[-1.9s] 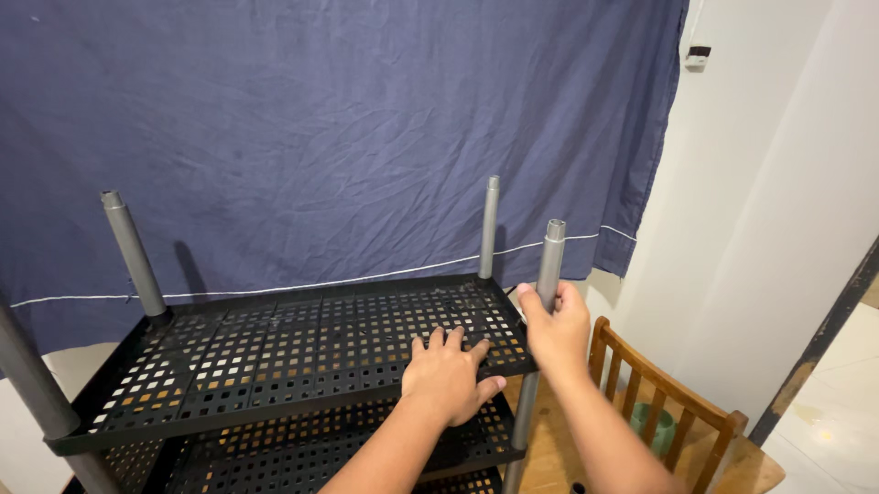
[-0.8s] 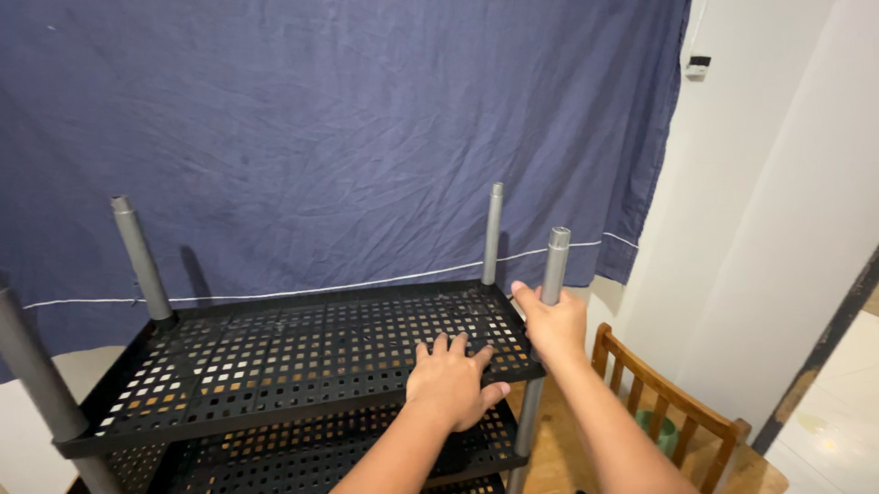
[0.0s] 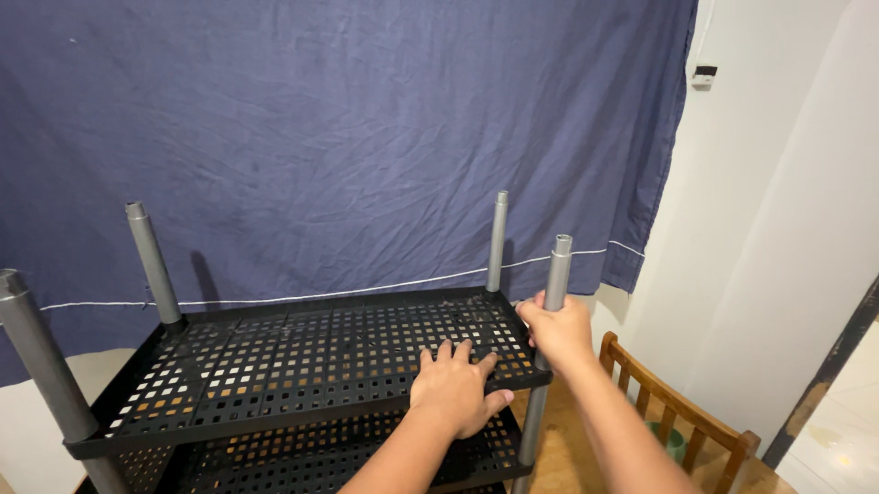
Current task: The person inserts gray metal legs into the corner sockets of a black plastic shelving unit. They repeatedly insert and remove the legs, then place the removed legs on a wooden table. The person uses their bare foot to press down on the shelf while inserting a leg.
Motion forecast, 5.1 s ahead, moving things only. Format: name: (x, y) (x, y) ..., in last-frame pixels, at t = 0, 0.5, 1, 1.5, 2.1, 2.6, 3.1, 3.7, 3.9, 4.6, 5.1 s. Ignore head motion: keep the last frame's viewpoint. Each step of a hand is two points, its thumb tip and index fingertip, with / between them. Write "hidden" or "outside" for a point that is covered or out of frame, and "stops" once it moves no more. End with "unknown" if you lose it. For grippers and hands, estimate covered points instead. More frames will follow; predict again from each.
right hand: (520, 303)/(532, 314) (517, 310)/(539, 308) (519, 314)/(532, 320) (521, 314)/(534, 326) (520, 313)/(540, 322) (518, 318)/(535, 312) (515, 327)/(535, 327) (521, 316)/(530, 322) (520, 327)/(540, 323) (518, 328)/(539, 330) (520, 315)/(541, 327)

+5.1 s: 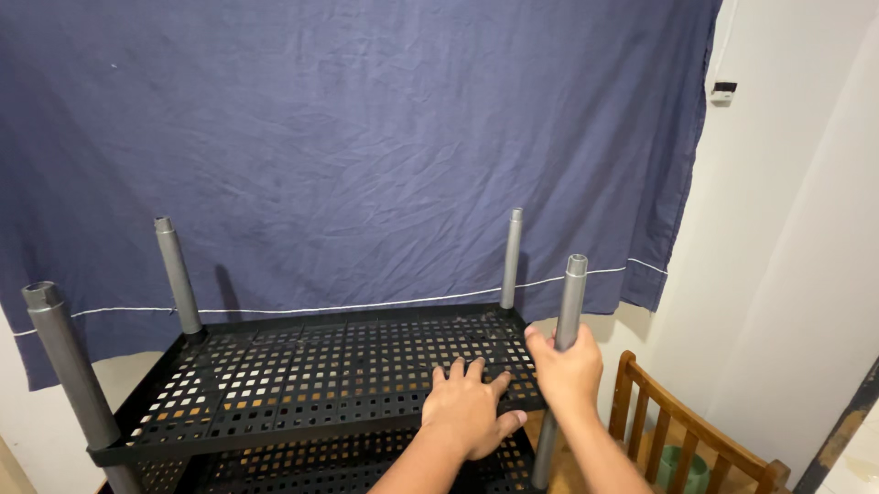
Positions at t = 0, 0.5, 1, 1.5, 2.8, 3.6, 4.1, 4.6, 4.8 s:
right hand: (534, 332)/(555, 344) (536, 333)/(545, 339) (533, 338)/(545, 340) (529, 331)/(558, 336) (535, 332)/(550, 329) (542, 334)/(556, 334) (537, 352)/(558, 348) (528, 336)/(556, 340) (534, 328)/(545, 343)

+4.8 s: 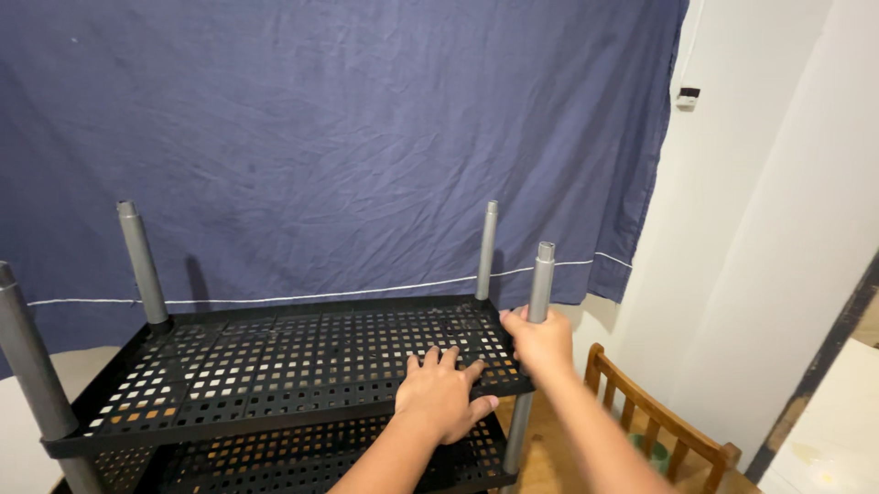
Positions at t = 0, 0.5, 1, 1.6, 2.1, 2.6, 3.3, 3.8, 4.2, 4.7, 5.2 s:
gray tubular shelf leg: (537, 310) (537, 310) (553, 286) (559, 300) (537, 320) (484, 318) (470, 353) (482, 372) (505, 397) (510, 398) (543, 379)
left hand: (498, 403)/(480, 362) (496, 402)/(479, 361) (497, 402)/(481, 361) (509, 396)/(478, 341) (464, 328)/(460, 318) (407, 317)/(404, 300) (480, 331)/(459, 300) (493, 358)/(486, 321) (525, 397)/(522, 348) (522, 376)/(521, 337) (554, 383)/(542, 358)
right hand: (507, 314)/(517, 328) (502, 327)/(522, 320) (535, 315)/(537, 307) (554, 289)/(525, 300) (534, 320)/(521, 311) (568, 329)/(553, 314) (477, 440)/(480, 428) (480, 449)/(483, 420) (486, 450)/(499, 428) (503, 462)/(509, 434) (540, 461)/(543, 441)

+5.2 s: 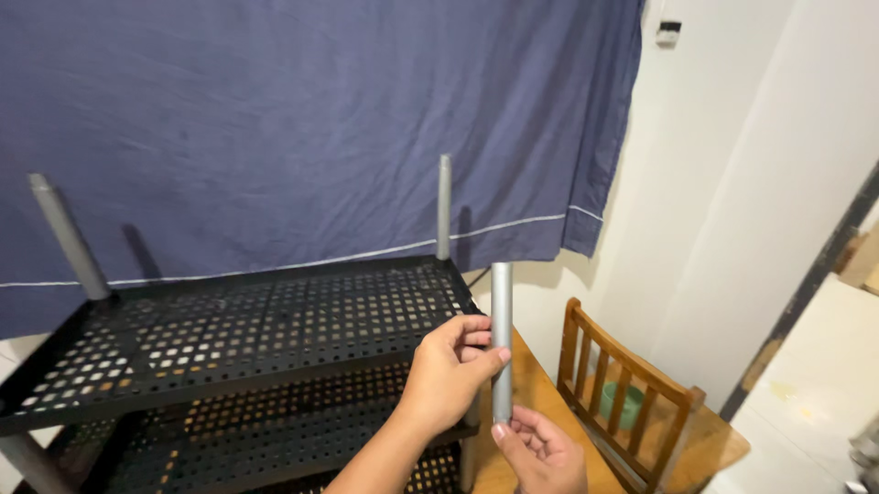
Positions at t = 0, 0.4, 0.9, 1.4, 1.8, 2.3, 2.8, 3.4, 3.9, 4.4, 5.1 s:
gray tubular shelf leg: (501, 347) (523, 376) (509, 428) (511, 449) (516, 441) (512, 452) (512, 452) (512, 452) (512, 452) hidden hidden
left hand: (503, 354)/(494, 327) (524, 408)/(513, 388) (516, 476)/(505, 446) (521, 484)/(516, 470) (530, 471)/(523, 457) (523, 451)/(499, 430) (518, 373)/(500, 352) (406, 310)/(390, 294) (418, 320)/(382, 284) stops
right hand: (500, 429)/(506, 409) (525, 450)/(525, 438) (517, 488)/(515, 485) outside/(521, 493) outside (542, 482)/(542, 472) (522, 364)/(518, 349) (498, 291)/(493, 284) (446, 199)/(466, 192) (427, 193)/(443, 199) (419, 207)/(441, 207)

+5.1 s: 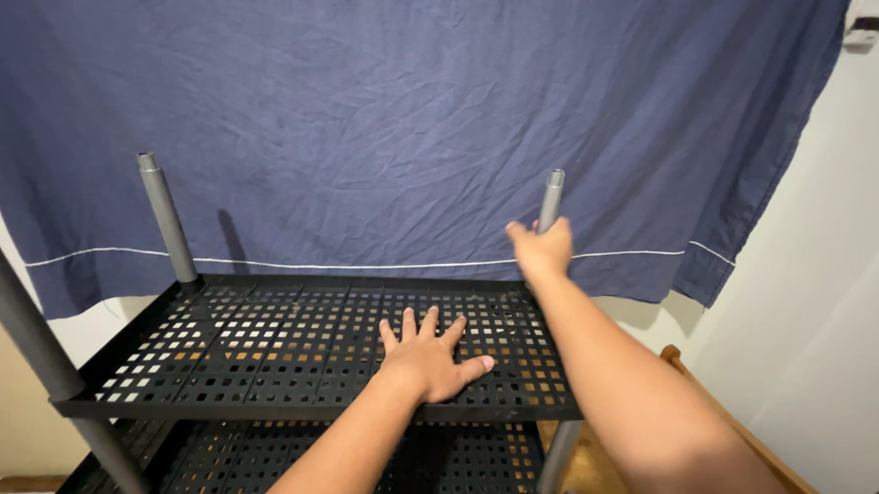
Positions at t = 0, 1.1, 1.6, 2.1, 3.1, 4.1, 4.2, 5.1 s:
right hand: (511, 227)/(536, 228) (511, 237)/(539, 232) (521, 242)/(528, 238) (513, 243)/(534, 242) (514, 255)/(524, 257) (518, 252)/(531, 247) stops

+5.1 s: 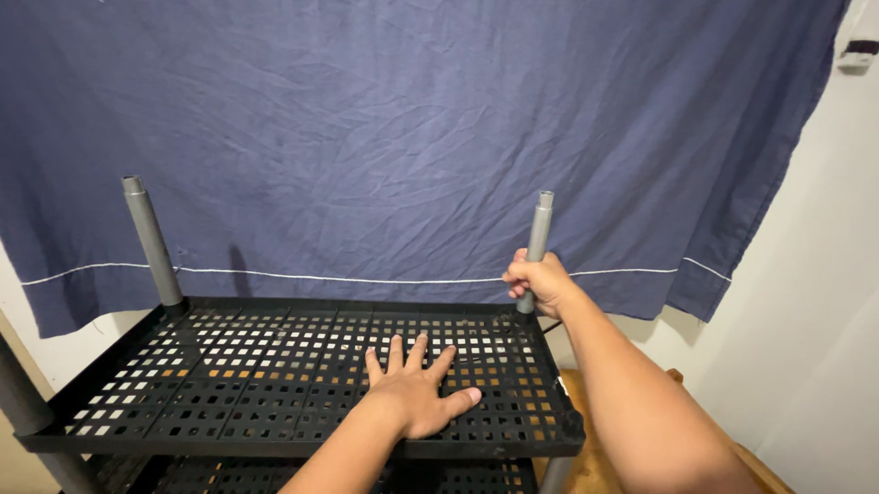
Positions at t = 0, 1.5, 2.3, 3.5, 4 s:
left hand: (479, 394)/(449, 346) (477, 391)/(445, 345) (533, 347)/(489, 292) stops
right hand: (504, 270)/(518, 267) (501, 263)/(514, 266) (507, 267)/(540, 267) (505, 240)/(516, 249) (499, 238)/(526, 239)

